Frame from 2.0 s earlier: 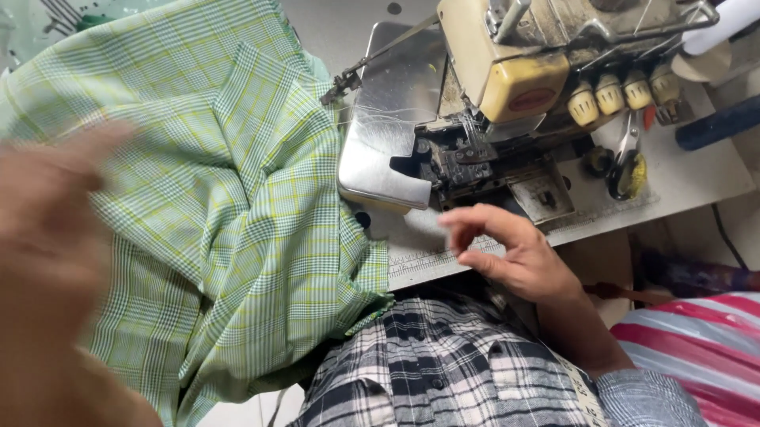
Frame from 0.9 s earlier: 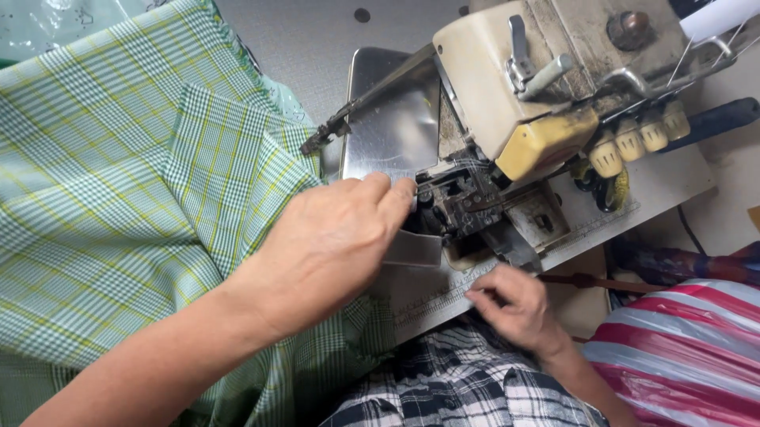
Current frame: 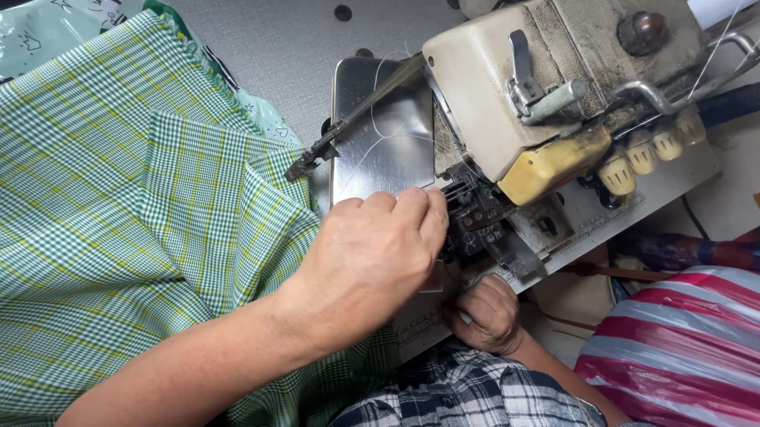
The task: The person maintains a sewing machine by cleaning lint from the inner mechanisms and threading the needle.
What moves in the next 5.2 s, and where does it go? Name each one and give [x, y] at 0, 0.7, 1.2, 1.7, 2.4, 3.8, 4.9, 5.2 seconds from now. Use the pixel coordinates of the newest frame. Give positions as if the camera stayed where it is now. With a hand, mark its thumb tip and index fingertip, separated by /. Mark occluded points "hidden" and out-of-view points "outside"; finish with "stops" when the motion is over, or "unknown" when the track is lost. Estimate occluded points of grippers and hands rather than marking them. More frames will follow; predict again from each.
metal tweezers: hidden hidden hidden hidden [480, 303] hidden [418, 220] [419, 237]
left hand: [419, 231]/[428, 194] [443, 215]/[443, 227] [452, 217]/[454, 230] [430, 215]/[434, 218] [447, 321]/[439, 326] [421, 312]/[466, 335] [421, 215]/[421, 210] [424, 222]/[420, 219]
right hand: [446, 305]/[457, 306] [444, 308]/[454, 301] [446, 308]/[458, 305] [442, 307]/[449, 303] [500, 307]/[478, 291] [486, 317]/[480, 334] [457, 306]/[459, 299] [454, 306]/[461, 303]

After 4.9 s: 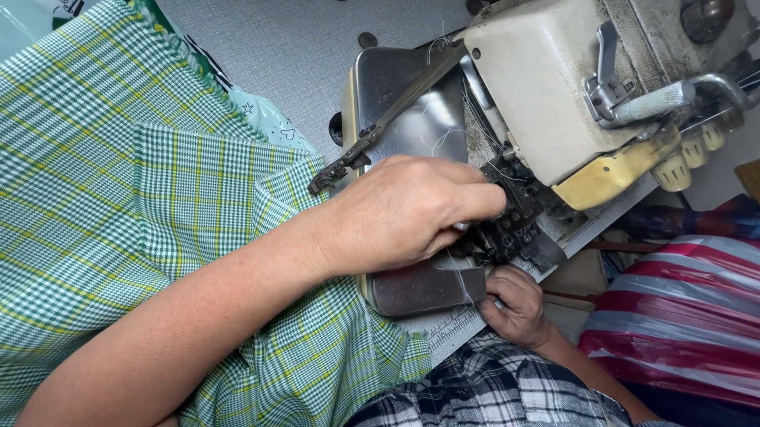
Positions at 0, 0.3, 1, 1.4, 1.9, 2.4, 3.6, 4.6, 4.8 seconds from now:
metal tweezers: [461, 225] [462, 244] [461, 263] [460, 274] [446, 278] [429, 242] hidden hidden hidden
left hand: [461, 219]/[465, 216] [466, 227]/[463, 224] [480, 238]/[467, 234] [478, 253]/[459, 247] [486, 278]/[459, 262] [447, 240]/[439, 237] [470, 225]/[454, 222] [461, 228]/[463, 223] [469, 230]/[464, 226]
right hand: [480, 300]/[478, 291] [478, 300]/[480, 295] [475, 303]/[486, 300] [485, 302]/[485, 293] [513, 247]/[532, 222] [513, 267]/[521, 256] [490, 263]/[490, 270] [492, 263]/[493, 268] [495, 269]/[497, 268]

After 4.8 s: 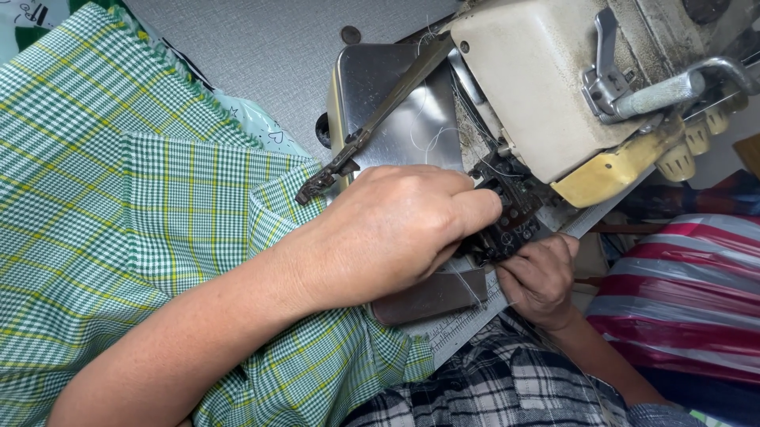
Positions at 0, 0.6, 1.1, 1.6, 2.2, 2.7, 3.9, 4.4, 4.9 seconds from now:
left hand: [470, 229]/[464, 225] [473, 235]/[470, 228] [487, 246]/[477, 240] [461, 222]/[469, 217] [457, 217]/[465, 217] [446, 214]/[459, 211] [477, 228]/[474, 238] [472, 253]/[478, 242] [430, 221]/[434, 236]
right hand: [497, 261]/[500, 260] [530, 249]/[533, 246] [530, 248]/[534, 243] [535, 240]/[539, 240] [534, 240]/[538, 241] [536, 238]/[540, 238] [537, 264]/[544, 248] [535, 272]/[545, 270] [521, 263]/[524, 262]

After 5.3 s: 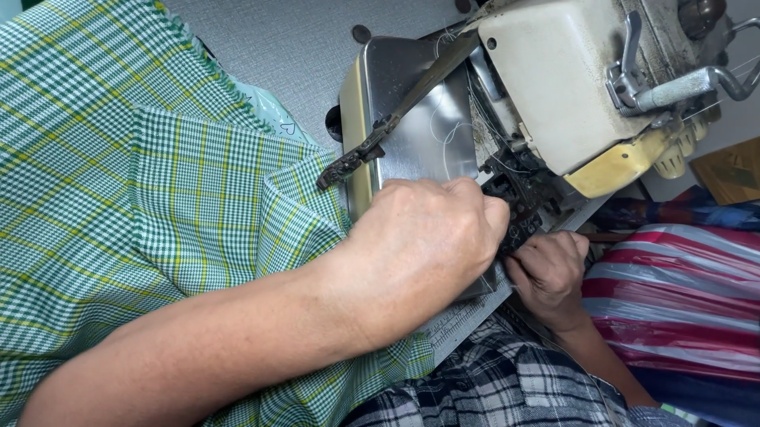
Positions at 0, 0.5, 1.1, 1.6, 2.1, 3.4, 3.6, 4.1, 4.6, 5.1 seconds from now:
left hand: [458, 219]/[463, 230] [455, 215]/[462, 225] [456, 222]/[458, 225] [459, 213]/[463, 220] [456, 219]/[457, 229] [458, 206]/[458, 220] [454, 203]/[454, 216] [463, 210]/[462, 218] [464, 195]/[463, 208] [463, 193]/[460, 206]

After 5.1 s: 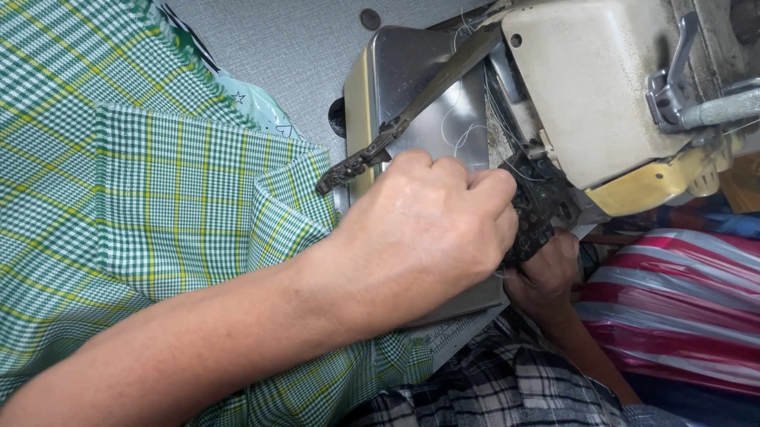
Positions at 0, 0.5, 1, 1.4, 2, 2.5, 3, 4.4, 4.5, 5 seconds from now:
left hand: [474, 206]/[470, 222] [474, 201]/[471, 222] [484, 226]/[472, 217] [485, 226]/[480, 247] [494, 237]/[489, 257] [484, 260]/[491, 276] [497, 261]/[495, 275] [502, 262]/[510, 269] [496, 264]/[503, 275] [532, 389]/[540, 389]
right hand: [513, 251]/[517, 257] [508, 251]/[516, 260] [503, 246]/[524, 273] [508, 252]/[527, 270] [506, 263]/[511, 258] [508, 266]/[512, 261] [510, 266]/[515, 261] [516, 266]/[518, 262] [516, 266]/[519, 262] [558, 303]/[575, 281]

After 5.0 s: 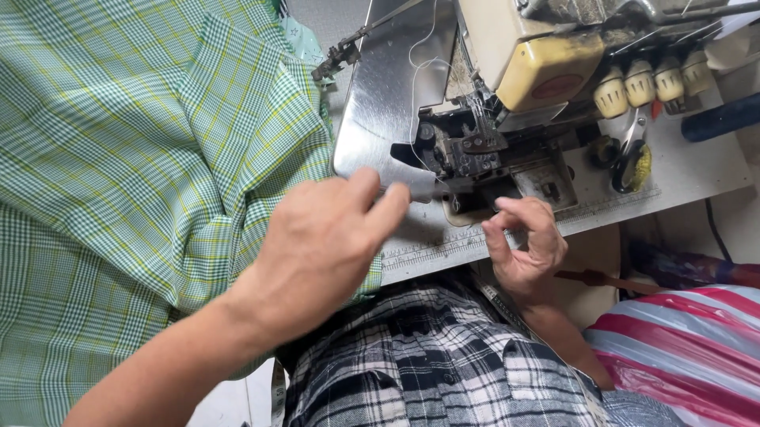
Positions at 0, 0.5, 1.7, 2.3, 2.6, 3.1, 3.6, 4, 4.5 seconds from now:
metal tweezers: [430, 193] [430, 248] [423, 103] [431, 105] [428, 107] [432, 121] [428, 140] [437, 114] [439, 97]
left hand: [386, 205]/[389, 203] [399, 257]/[398, 246] [457, 111]/[449, 106] [459, 109]/[450, 106] [455, 110]/[445, 111] [461, 118]/[453, 118] [459, 118]/[456, 134] [462, 115]/[452, 113] [464, 112]/[461, 98]
right hand: [480, 225]/[495, 205] [464, 256]/[447, 261] [412, 248]/[418, 245] [412, 248]/[419, 245] [412, 248]/[419, 246] [414, 248]/[418, 244] [415, 249]/[414, 240] [414, 248]/[421, 246] [414, 248]/[421, 247]

